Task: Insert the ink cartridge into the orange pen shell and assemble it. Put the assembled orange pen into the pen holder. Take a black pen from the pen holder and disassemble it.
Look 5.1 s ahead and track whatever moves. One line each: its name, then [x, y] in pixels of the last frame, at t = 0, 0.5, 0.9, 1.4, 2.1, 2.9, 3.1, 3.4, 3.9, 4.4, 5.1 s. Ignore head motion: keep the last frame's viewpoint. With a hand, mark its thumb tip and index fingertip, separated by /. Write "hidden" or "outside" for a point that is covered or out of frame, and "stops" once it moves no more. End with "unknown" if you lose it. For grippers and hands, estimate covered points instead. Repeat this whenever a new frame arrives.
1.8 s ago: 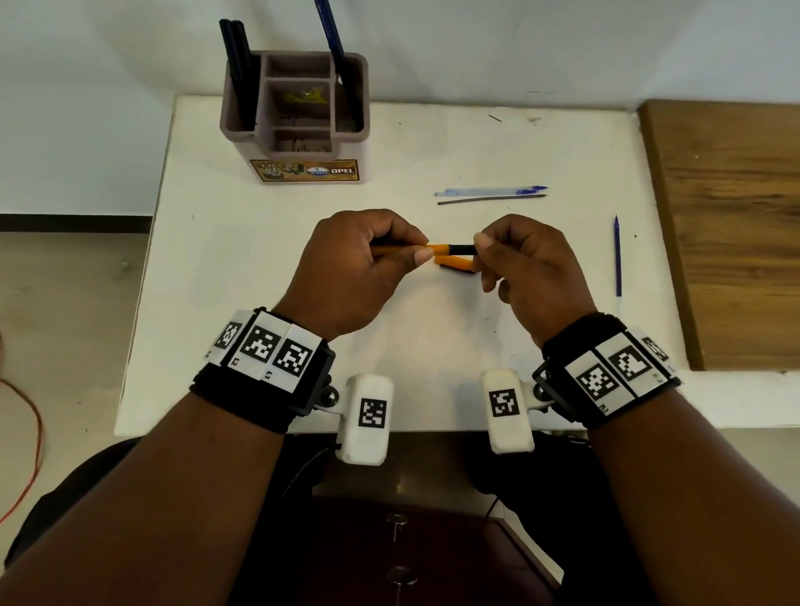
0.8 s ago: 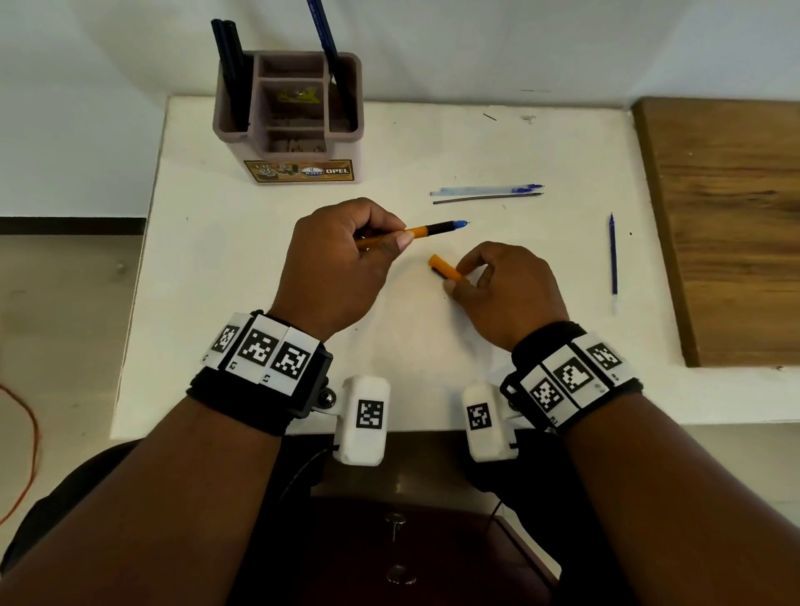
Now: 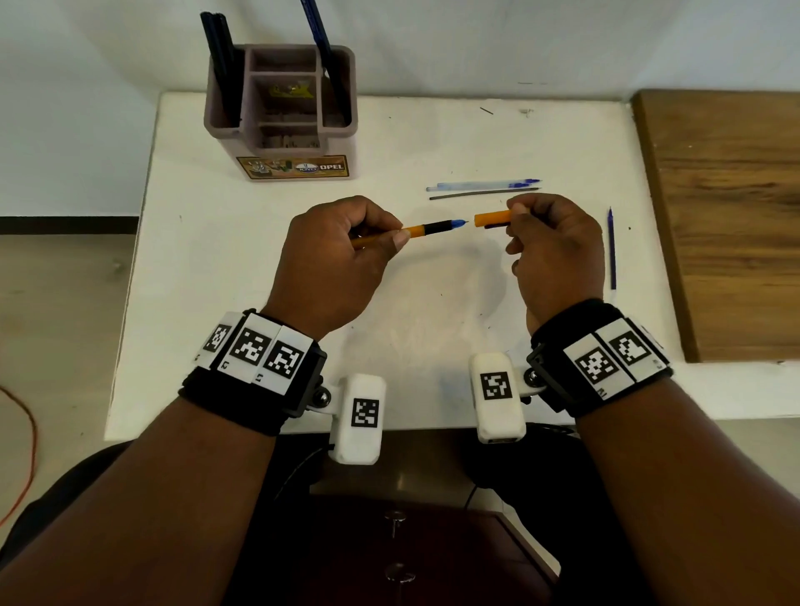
orange pen: [399, 234] [402, 244] [406, 234] [374, 199] outside [233, 74] stops
orange pen cap: [494, 219] [449, 240] [456, 224] [414, 189] outside [226, 43] stops
black pen barrel: [329, 65] [329, 65] [329, 65] [329, 65] hidden hidden hidden [331, 42] [352, 34] [416, 250] [360, 230]
black pen cap: [314, 22] [314, 22] [314, 22] [314, 22] [314, 22] [314, 22] [313, 10] outside outside [462, 235] [531, 213]
left hand: [401, 228]/[399, 228] [407, 237]/[405, 237] [405, 231]/[402, 232] [361, 193]/[357, 191] [174, 71]/[174, 82] [187, 79]/[194, 89] [193, 83]/[202, 93] [205, 79]/[213, 93] [237, 82]/[243, 105] [439, 247]/[435, 238] [381, 225]/[375, 240]
right hand: [521, 209]/[507, 203] [470, 226]/[457, 228] [452, 224]/[451, 206] [421, 184]/[418, 156] outside [257, 46]/outside outside outside outside [484, 223]/[481, 224] [542, 197]/[539, 213]

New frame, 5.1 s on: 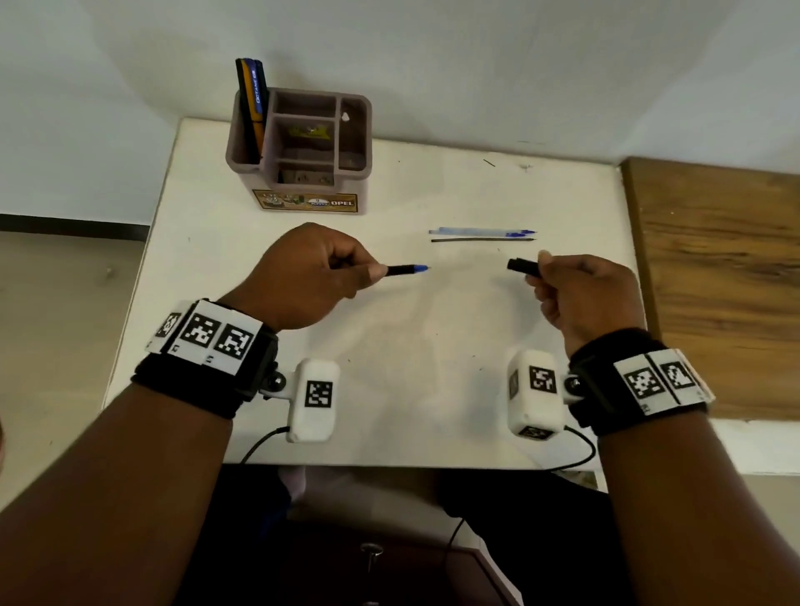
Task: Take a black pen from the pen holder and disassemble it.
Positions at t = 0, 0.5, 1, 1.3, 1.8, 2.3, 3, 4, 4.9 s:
black pen barrel: [362, 267] [388, 288] [386, 280] [390, 279] [391, 280] [384, 280] [383, 287] [379, 265] [405, 289]
black pen cap: [525, 266] hidden hidden hidden hidden hidden [451, 284] stops
black and blue pen grip tip: [406, 269] [433, 290] [427, 282] [433, 280] [431, 284] [436, 283] [441, 291] [481, 293] [453, 302]
printed dark ink cartridge: hidden hidden hidden hidden hidden hidden hidden [418, 272] [455, 295]
left hand: [384, 267]/[377, 281] [406, 294]/[406, 288] [405, 286]/[410, 278] [408, 282]/[413, 279] [412, 288]/[414, 280] [408, 279]/[409, 283] [413, 293]/[413, 291] [399, 264]/[413, 267] [435, 300]/[430, 292]
right hand: [535, 252]/[532, 266] [458, 281]/[471, 282] [448, 261]/[442, 307] [452, 262]/[444, 295] [443, 265]/[441, 298] [439, 288]/[440, 278] [432, 302]/[441, 289] [478, 299]/[490, 299] [471, 289]/[473, 296]

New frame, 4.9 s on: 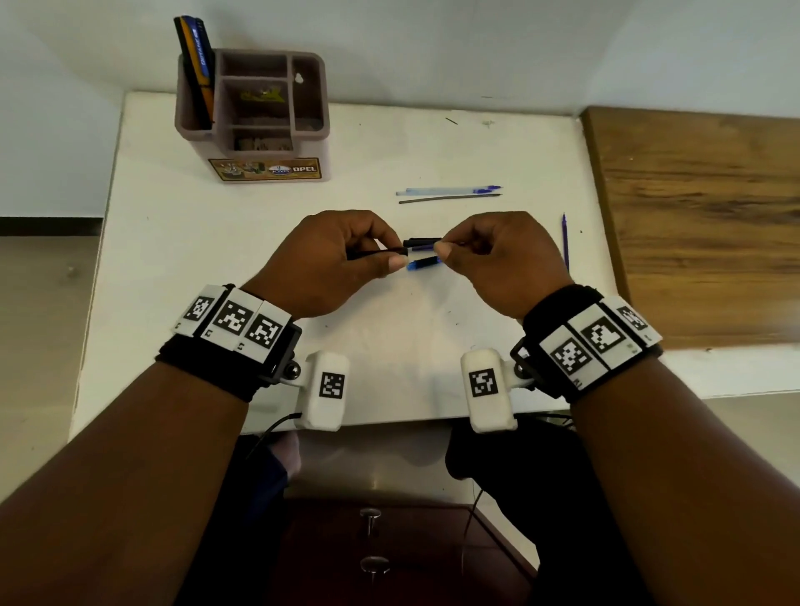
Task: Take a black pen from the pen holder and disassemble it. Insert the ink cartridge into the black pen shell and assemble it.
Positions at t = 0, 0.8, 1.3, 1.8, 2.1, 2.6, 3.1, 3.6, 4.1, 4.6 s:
black pen barrel: [375, 252] [374, 285] [374, 285] [374, 285] [374, 285] [374, 285] [374, 285] [379, 285] [381, 262] [393, 252]
printed dark ink cartridge: [421, 247] [468, 206] [447, 202] [433, 199] [427, 194] [447, 192] stops
blue ink cartridge: [565, 247] [565, 247] [565, 247] [565, 247] [565, 247] [565, 247] [567, 236] [480, 283] [476, 230] [479, 218]
left hand: [404, 257]/[399, 250] [384, 222]/[373, 226] [368, 206]/[359, 213] [379, 208]/[367, 216] [377, 208]/[363, 216] [419, 245]/[403, 247] [419, 258]/[403, 251] [404, 308]/[398, 265] [399, 262]/[392, 259] [412, 255]/[409, 248]
right hand: [438, 243]/[441, 250] [513, 192]/[509, 204] [483, 182]/[485, 201] [450, 195]/[451, 171] [451, 181]/[448, 163] [568, 235]/[573, 240] [568, 246]/[582, 260] [492, 266]/[494, 246] [489, 219]/[518, 196] [491, 209]/[527, 194]

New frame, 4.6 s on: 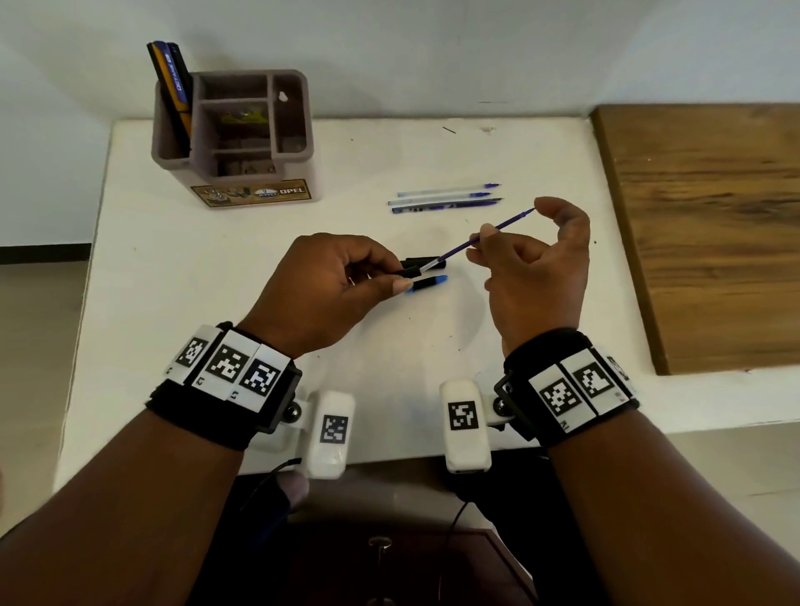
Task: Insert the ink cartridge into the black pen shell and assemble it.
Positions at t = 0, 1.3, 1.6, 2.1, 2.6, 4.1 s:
black pen barrel: [390, 274] [375, 262] [379, 271] [374, 270] [373, 273] [381, 275]
black and blue pen grip tip: [426, 282] [477, 234] [463, 251] [460, 257] [457, 265] [431, 272]
blue ink cartridge: [478, 239] [407, 250] [415, 263] [408, 267] [410, 271] hidden
left hand: [406, 281]/[403, 272] [390, 265]/[384, 259] [394, 274]/[389, 269] [391, 273]/[390, 269] [390, 273]/[391, 270] [398, 278]/[399, 274]
right hand: [491, 227]/[531, 209] [477, 230]/[471, 234] [466, 245]/[455, 244] [464, 253]/[451, 253] [449, 253]/[449, 273] [443, 238]/[447, 290]

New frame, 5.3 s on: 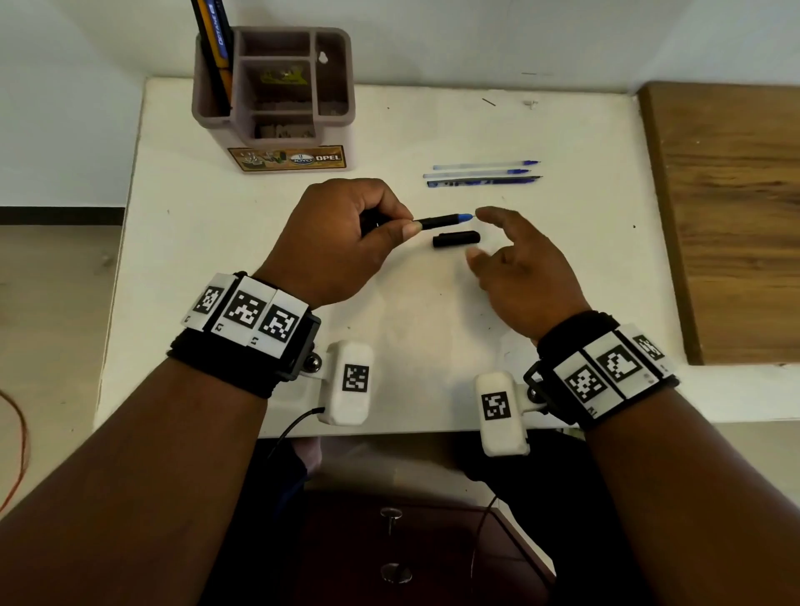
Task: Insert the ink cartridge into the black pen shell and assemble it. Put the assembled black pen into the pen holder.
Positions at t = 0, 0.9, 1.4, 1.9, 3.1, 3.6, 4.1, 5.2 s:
black pen barrel: [395, 226] [387, 226] [389, 224] [396, 224] [319, 108] [160, 32] [148, 38] [148, 38]
black pen cap: [456, 239] [422, 288] [492, 220] [501, 211] [408, 83] outside outside outside
left hand: [412, 219]/[404, 225] [405, 220]/[401, 221] [406, 217]/[402, 220] [411, 218]/[408, 221] [282, 100]/[279, 120] [187, 102]/[188, 77] [190, 90]/[191, 74] [175, 94]/[185, 109]
right hand: [472, 243]/[471, 224] [404, 298]/[409, 276] [510, 205]/[513, 196] [532, 199]/[524, 200] [442, 70]/[451, 60] outside outside [320, 95]/[329, 119]

